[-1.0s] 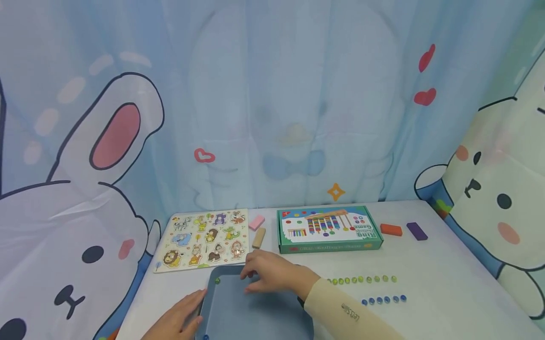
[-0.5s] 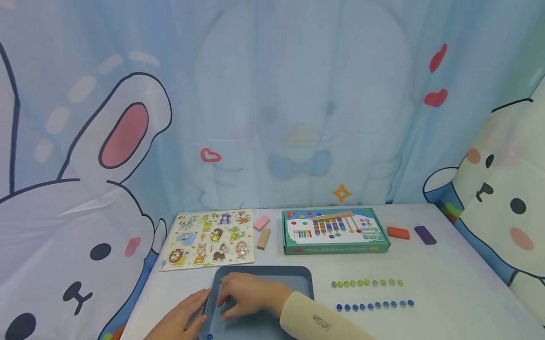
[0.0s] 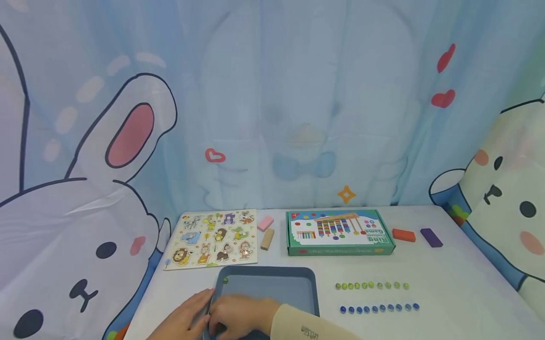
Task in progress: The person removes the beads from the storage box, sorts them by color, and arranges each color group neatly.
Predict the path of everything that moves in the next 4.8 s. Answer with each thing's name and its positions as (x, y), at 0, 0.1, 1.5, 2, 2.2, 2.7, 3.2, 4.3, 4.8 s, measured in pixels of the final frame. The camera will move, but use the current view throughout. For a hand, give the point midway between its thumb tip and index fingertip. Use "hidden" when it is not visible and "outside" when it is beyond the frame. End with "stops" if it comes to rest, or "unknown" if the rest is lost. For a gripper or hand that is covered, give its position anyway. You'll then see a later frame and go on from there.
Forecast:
blue glass bead: hidden hidden (324, 256) (386, 273) (406, 284) (424, 303) (425, 305) hidden (424, 305)
right hand: (223, 338) outside (332, 260) (392, 277) (413, 288) (431, 306) (431, 309) (340, 260) (274, 268)

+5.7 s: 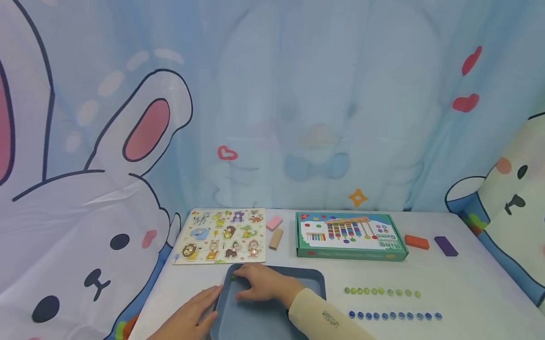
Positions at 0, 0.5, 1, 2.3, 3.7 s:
green glass bead: (233, 278) (229, 294) (225, 313) (330, 253) (428, 296)
right hand: (242, 286) (238, 295) (235, 315) (338, 257) (434, 300)

